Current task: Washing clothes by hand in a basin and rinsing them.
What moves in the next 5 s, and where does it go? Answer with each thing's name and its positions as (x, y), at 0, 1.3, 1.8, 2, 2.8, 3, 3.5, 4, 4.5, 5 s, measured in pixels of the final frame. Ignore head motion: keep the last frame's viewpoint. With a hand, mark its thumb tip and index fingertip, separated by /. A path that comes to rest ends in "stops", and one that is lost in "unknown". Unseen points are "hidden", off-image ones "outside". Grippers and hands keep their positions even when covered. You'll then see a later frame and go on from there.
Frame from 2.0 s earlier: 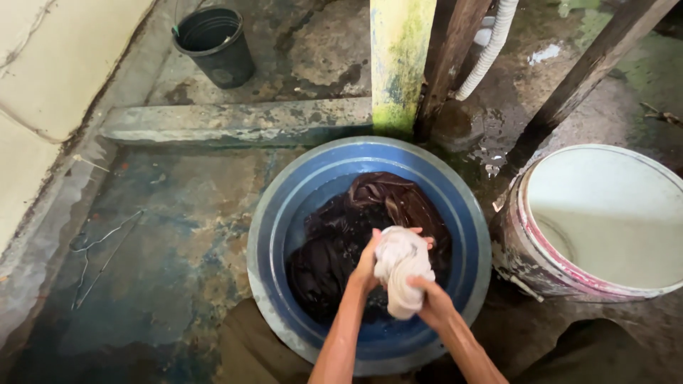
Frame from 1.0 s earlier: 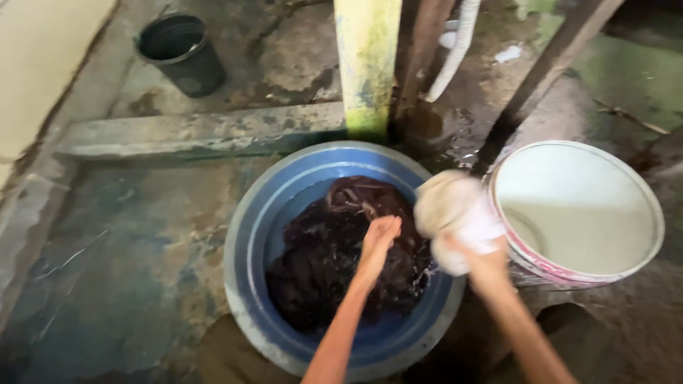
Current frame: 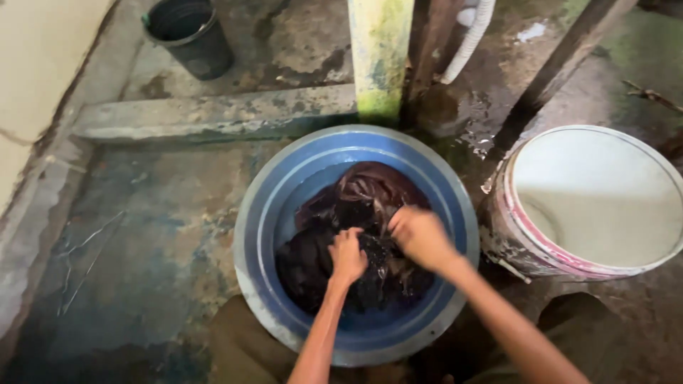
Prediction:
black underwear: (361, 240) (366, 230) (397, 187) (406, 182) (392, 222) (388, 217) (403, 220) (377, 205) (353, 156) (370, 254)
left hand: (364, 251)/(369, 232) (316, 239)/(313, 239) (383, 217)/(382, 196) (311, 186)/(327, 206) (371, 189)/(369, 181) (376, 208)/(371, 194) (393, 211)/(383, 208) (316, 186)/(325, 175) (280, 139)/(283, 134) (356, 286)/(354, 260)
right hand: (401, 230)/(393, 227) (406, 192)/(409, 190) (416, 121)/(411, 111) (427, 136)/(425, 130) (406, 204)/(401, 194) (408, 204)/(420, 195) (391, 189)/(403, 179) (432, 189)/(423, 176) (417, 159)/(386, 136) (386, 266)/(382, 243)

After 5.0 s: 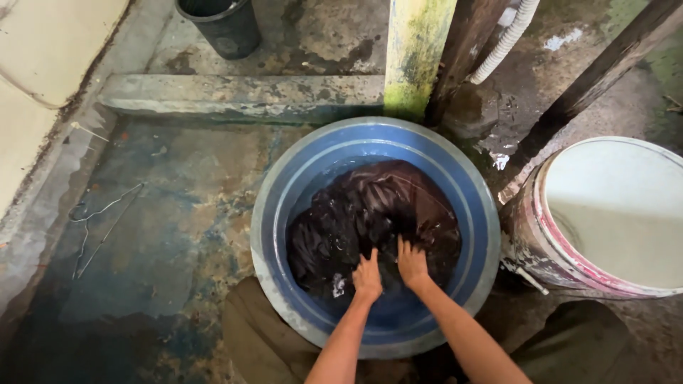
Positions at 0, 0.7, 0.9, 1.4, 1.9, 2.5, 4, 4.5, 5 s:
black underwear: (388, 243) (397, 198) (410, 132) (397, 239) (383, 260) (450, 196) (392, 238) (380, 263) (401, 246)
left hand: (372, 273)/(372, 247) (311, 167)/(330, 158) (281, 99)/(336, 90) (376, 229)/(379, 221) (376, 266)/(390, 280) (347, 161)/(381, 159) (399, 236)/(393, 234) (363, 259)/(385, 254) (390, 224)/(397, 229)
right hand: (404, 256)/(402, 234) (488, 164)/(481, 171) (599, 79)/(561, 81) (431, 235)/(415, 229) (375, 277)/(390, 270) (466, 171)/(468, 181) (415, 214)/(422, 233) (378, 267)/(379, 249) (401, 231)/(409, 238)

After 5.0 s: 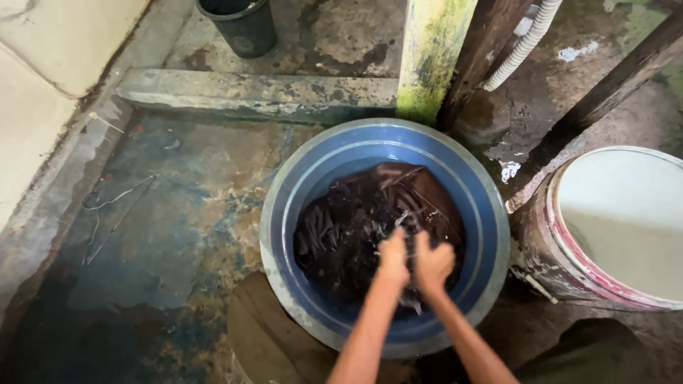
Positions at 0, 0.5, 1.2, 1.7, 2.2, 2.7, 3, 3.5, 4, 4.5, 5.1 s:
black underwear: (411, 251) (401, 230) (396, 261) (397, 246) (401, 262) (415, 245) (428, 225) (445, 156) (398, 266) (419, 243) (409, 246)
left hand: (400, 228)/(407, 234) (417, 233)/(417, 226) (396, 233)/(398, 240) (421, 253)/(418, 247) (390, 252)/(407, 252) (398, 219)/(408, 223) (396, 167)/(416, 171) (475, 160)/(483, 162) (400, 274)/(405, 286) (413, 243)/(413, 250) (397, 248)/(415, 247)
right hand: (412, 235)/(419, 242) (425, 226)/(430, 223) (394, 242)/(399, 247) (408, 232)/(410, 236) (408, 248)/(409, 244) (422, 226)/(422, 241) (437, 223)/(432, 206) (504, 162)/(465, 149) (408, 272)/(406, 266) (429, 220)/(428, 233) (402, 246)/(410, 233)

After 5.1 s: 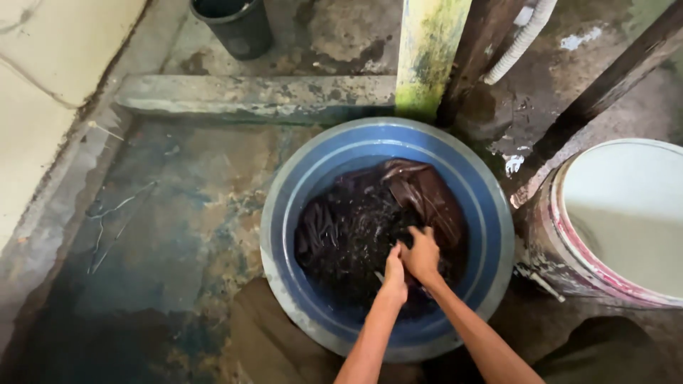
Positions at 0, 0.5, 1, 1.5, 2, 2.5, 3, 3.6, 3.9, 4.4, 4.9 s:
black underwear: (406, 240) (404, 239) (414, 229) (400, 248) (404, 244) (411, 234) (393, 228) (413, 200) (413, 185) (386, 189) (394, 238)
left hand: (394, 242)/(412, 240) (392, 211)/(405, 220) (415, 230)/(415, 225) (394, 250)/(409, 255) (399, 226)/(406, 232) (434, 239)/(425, 225) (383, 216)/(391, 227) (391, 174)/(402, 189) (384, 186)/(394, 201) (390, 197)/(381, 188) (386, 232)/(392, 236)
right hand: (399, 240)/(406, 226) (398, 227)/(404, 232) (425, 218)/(429, 219) (400, 255)/(401, 248) (413, 229)/(414, 243) (398, 216)/(400, 224) (403, 226)/(404, 229) (426, 183)/(426, 189) (414, 180)/(414, 180) (409, 181)/(409, 168) (393, 234)/(394, 231)

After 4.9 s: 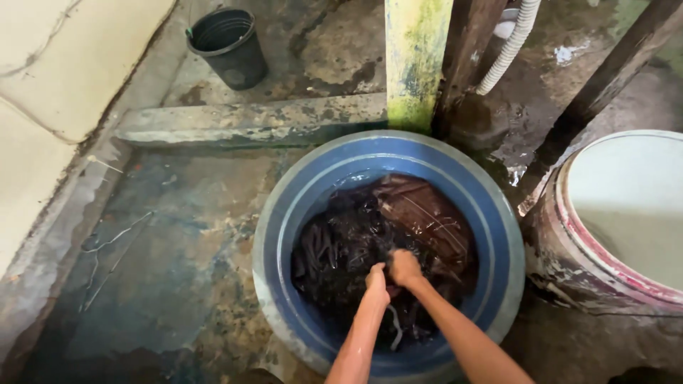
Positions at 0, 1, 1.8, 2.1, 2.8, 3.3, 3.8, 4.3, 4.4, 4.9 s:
black underwear: (390, 267) (402, 253) (400, 246) (408, 255) (410, 217) (437, 197) (398, 258) (440, 234) (440, 246) (393, 253)
left hand: (382, 260)/(389, 265) (412, 268)/(414, 265) (430, 245)/(426, 234) (412, 260)/(418, 267) (378, 192)/(401, 187) (440, 175)/(430, 163) (386, 259)/(390, 273) (403, 202)/(410, 204) (392, 201)/(395, 206) (362, 265)/(364, 267)
right hand: (388, 262)/(389, 259) (401, 258)/(406, 249) (405, 222)/(417, 223) (405, 256)/(406, 245) (428, 200)/(426, 242) (449, 149)/(429, 167) (411, 282)/(401, 258) (476, 234)/(452, 230) (478, 246)/(450, 242) (418, 209)/(405, 208)

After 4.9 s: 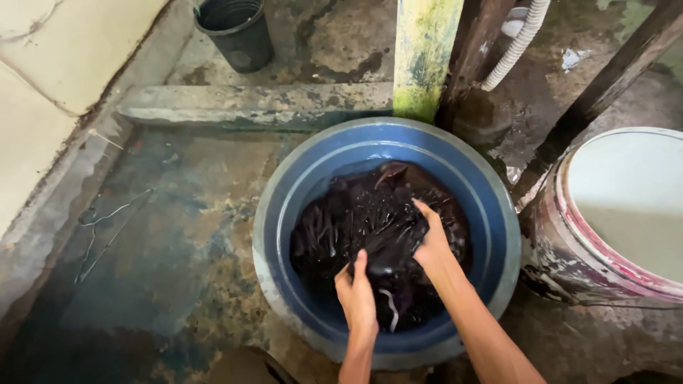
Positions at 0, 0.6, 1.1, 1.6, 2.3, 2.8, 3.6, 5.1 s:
black underwear: (391, 243) (413, 242) (424, 241) (419, 244) outside (594, 210) (539, 230) hidden
left hand: (359, 253)/(361, 256) (403, 212)/(414, 210) (438, 229)/(424, 227) (413, 221)/(400, 224) (387, 219)/(373, 207) (378, 241)/(358, 220) (364, 226)/(351, 241) (345, 160)/(329, 148)
right hand: (417, 200)/(404, 199) (422, 264)/(410, 252) (401, 279)/(407, 265) (398, 267)/(412, 252) (638, 173)/(659, 168) (582, 215)/(598, 219) (560, 232)/(551, 223) (446, 159)/(434, 144)

